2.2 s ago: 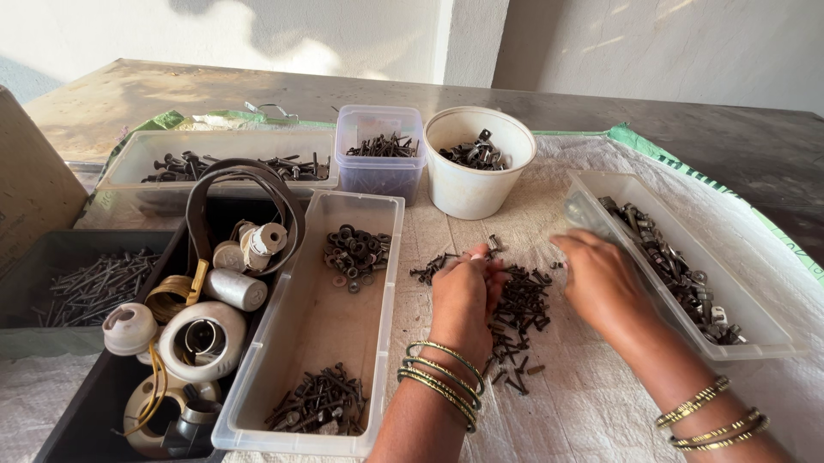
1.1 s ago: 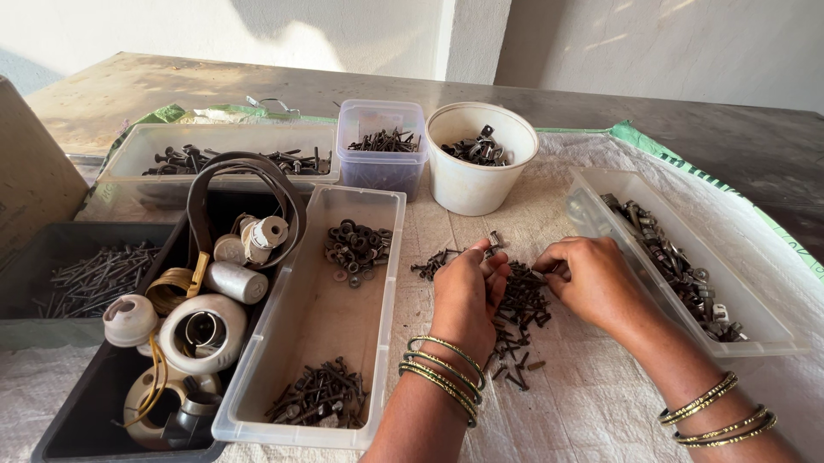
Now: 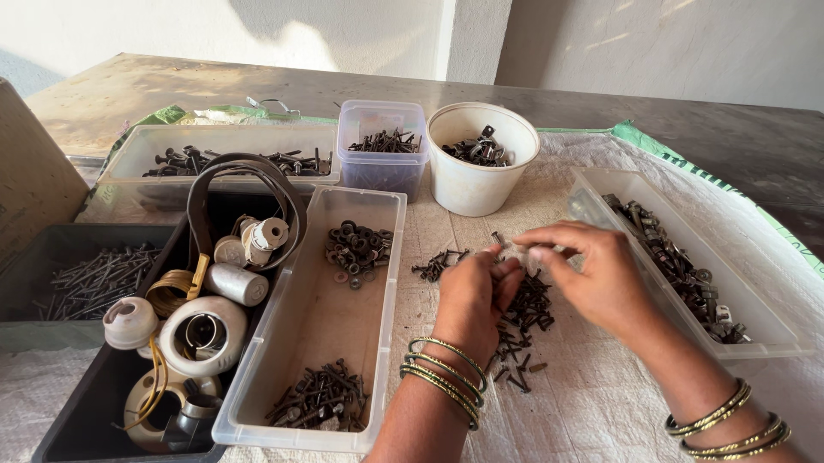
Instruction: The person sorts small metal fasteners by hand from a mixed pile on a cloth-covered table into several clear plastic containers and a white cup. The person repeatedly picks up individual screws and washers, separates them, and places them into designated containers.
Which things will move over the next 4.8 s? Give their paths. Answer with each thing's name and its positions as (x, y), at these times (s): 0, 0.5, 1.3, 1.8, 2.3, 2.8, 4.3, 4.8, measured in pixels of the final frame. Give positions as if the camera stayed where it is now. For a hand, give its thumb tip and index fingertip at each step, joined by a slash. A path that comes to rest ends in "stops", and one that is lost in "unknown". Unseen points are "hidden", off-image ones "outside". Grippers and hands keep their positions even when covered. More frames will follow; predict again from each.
left hand: (487, 251)/(501, 247) (471, 247)/(482, 245) (470, 253)/(483, 241) (471, 253)/(487, 243) (486, 253)/(498, 248) (473, 254)/(486, 243) (331, 394)/(337, 401) (472, 274)/(452, 282)
right hand: (530, 253)/(516, 240) (528, 292)/(522, 278) (518, 296)/(506, 279) (529, 262)/(527, 255) (538, 280)/(533, 261) (534, 271)/(533, 262) (520, 275)/(517, 266) (443, 294)/(449, 286)

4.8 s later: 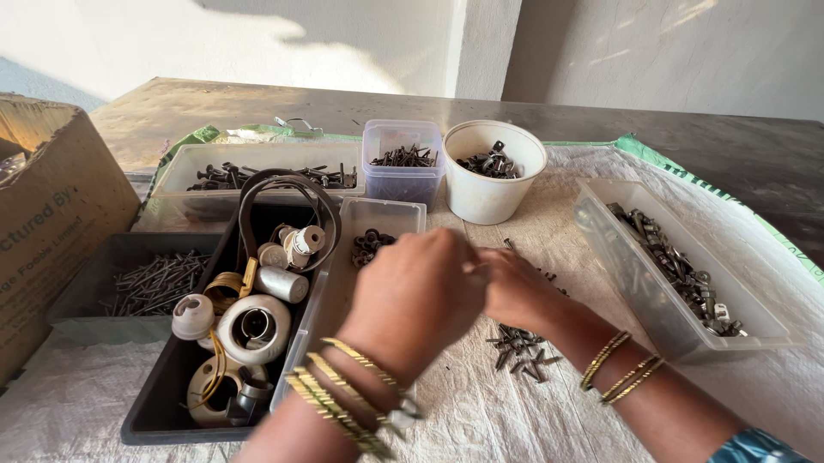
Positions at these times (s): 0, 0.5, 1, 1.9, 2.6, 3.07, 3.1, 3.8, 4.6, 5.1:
handful of dark screws: hidden hidden (505, 243) hidden hidden hidden hidden (481, 258) stops
left hand: (489, 264)/(470, 272) (505, 229)/(496, 222) (487, 248)/(509, 247) (487, 253)/(489, 240) (481, 254)/(494, 245) (466, 252)/(479, 241) (466, 251)/(480, 242) (468, 251)/(486, 240) (475, 256)/(485, 244) (474, 248)/(483, 242)
right hand: (458, 291)/(463, 284) (511, 282)/(514, 269) (519, 253)/(513, 241) (516, 239)/(506, 226) (502, 236)/(494, 230) (509, 252)/(505, 242) (508, 248)/(506, 239) (531, 270)/(526, 261) (516, 262)/(504, 251) (524, 252)/(521, 246)

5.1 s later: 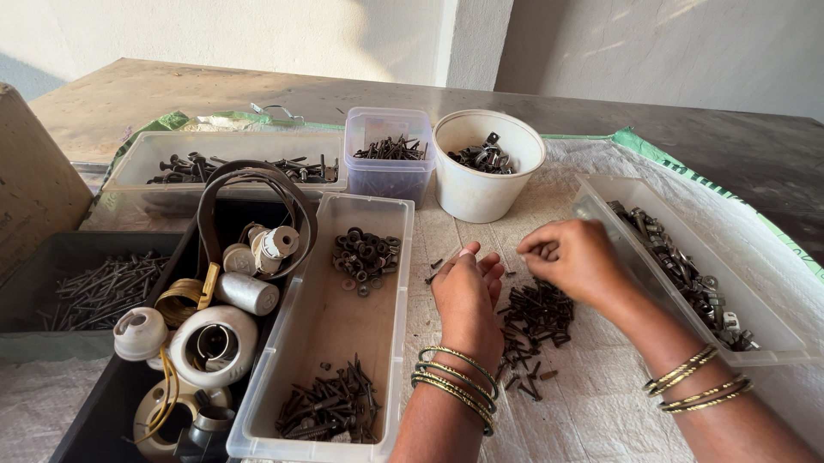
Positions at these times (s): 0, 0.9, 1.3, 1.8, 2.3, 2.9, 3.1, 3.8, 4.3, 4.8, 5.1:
handful of dark screws: (480, 266) (481, 266) (479, 267) (476, 266) (458, 244) (463, 259) (473, 265) (478, 268) (480, 267) (465, 254) (459, 254)
left hand: (469, 254)/(479, 245) (467, 255)/(481, 246) (470, 264)/(479, 246) (461, 259)/(477, 246) (436, 233)/(461, 218) (448, 250)/(466, 238) (455, 255)/(478, 247) (467, 262)/(479, 245) (471, 259)/(483, 245) (441, 240)/(465, 226) (436, 244)/(457, 226)
right hand: (524, 258)/(520, 251) (533, 267)/(530, 257) (517, 264)/(510, 253) (505, 246)/(500, 238) (454, 314)/(446, 288) (522, 275)/(514, 265) (525, 255)/(518, 247) (526, 280)/(517, 272) (533, 263)/(527, 254) (485, 282)/(478, 272) (487, 295)/(479, 292)

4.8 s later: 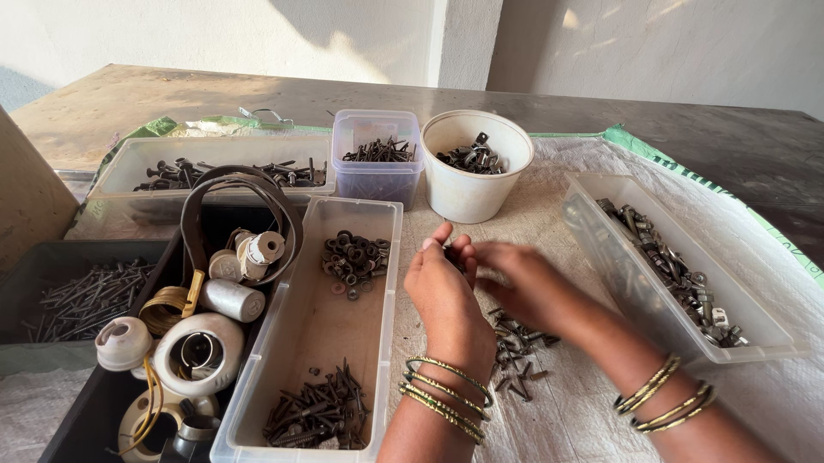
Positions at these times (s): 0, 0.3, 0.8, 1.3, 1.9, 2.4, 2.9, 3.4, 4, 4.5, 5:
handful of dark screws: (452, 255) (445, 255) (466, 271) (452, 270) (501, 286) hidden hidden hidden hidden hidden hidden
left hand: (427, 242)/(452, 227) (422, 245)/(443, 227) (446, 258)/(469, 250) (434, 264)/(448, 250) (496, 253)/(505, 255) (493, 266)/(518, 268) (345, 379)/(345, 398) (351, 346)/(346, 375) (447, 279)/(459, 261) (443, 282)/(447, 262) (469, 278)/(483, 269)
right hand: (472, 282)/(465, 273) (474, 296)/(466, 293) (495, 251)/(483, 236) (494, 286)/(479, 280) (523, 315)/(530, 290) (528, 295)/(531, 296) (533, 348)/(527, 334) (527, 346)/(529, 339) (505, 343)/(498, 312) (510, 356)/(503, 333) (514, 282)/(506, 267)

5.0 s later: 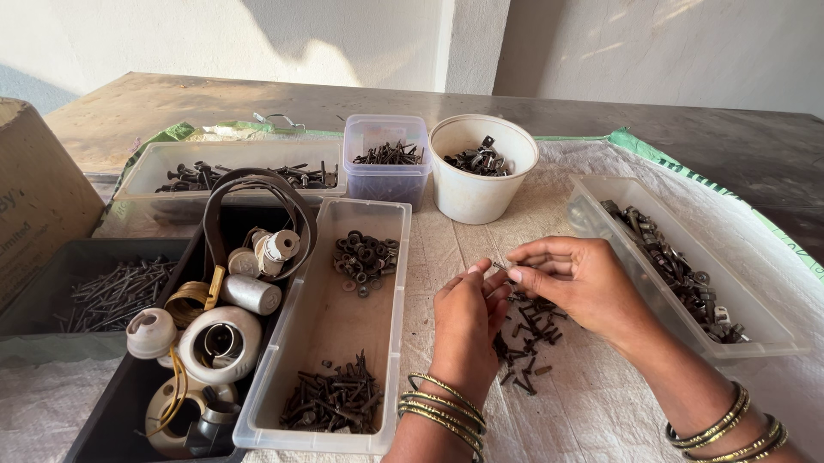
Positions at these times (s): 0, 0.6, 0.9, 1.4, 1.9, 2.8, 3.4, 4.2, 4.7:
handful of dark screws: (496, 266) (464, 280) (454, 278) (434, 279) (446, 281) (464, 283) (457, 277) stops
left hand: (475, 272)/(489, 264) (452, 271)/(464, 255) (439, 268)/(453, 253) (416, 271)/(428, 254) (423, 266)/(440, 248) (448, 270)/(464, 260) (446, 267)/(454, 253) (454, 269)/(461, 254) (456, 267)/(462, 254)
right hand: (518, 277)/(511, 262) (505, 291)/(513, 287) (493, 274)/(486, 261) (473, 290)/(458, 281) (467, 312)/(461, 299) (483, 275)/(480, 268) (506, 348)/(507, 336) (508, 317)/(489, 300) (519, 299)/(503, 294)

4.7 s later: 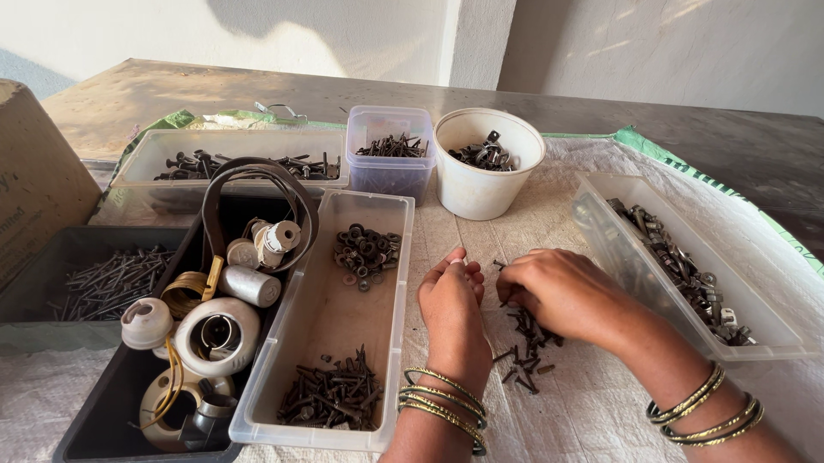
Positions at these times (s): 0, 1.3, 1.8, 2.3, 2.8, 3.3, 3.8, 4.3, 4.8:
handful of dark screws: (465, 273) (472, 278) (475, 285) (468, 275) (452, 273) (449, 270) (465, 280) (449, 273) (496, 299)
left hand: (459, 263)/(465, 250) (460, 263)/(472, 251) (461, 268)/(473, 254) (455, 264)/(467, 250) (431, 264)/(448, 249) (427, 263)/(448, 248) (435, 263)/(457, 251) (429, 261)/(444, 247) (488, 262)/(498, 248)
right hand: (523, 297)/(506, 291) (522, 305)/(521, 296) (505, 270)/(501, 247) (498, 266)/(499, 256) (509, 351)/(493, 340) (495, 301)/(491, 288) (486, 284)/(477, 265) (498, 289)/(489, 277) (535, 286)/(562, 271)

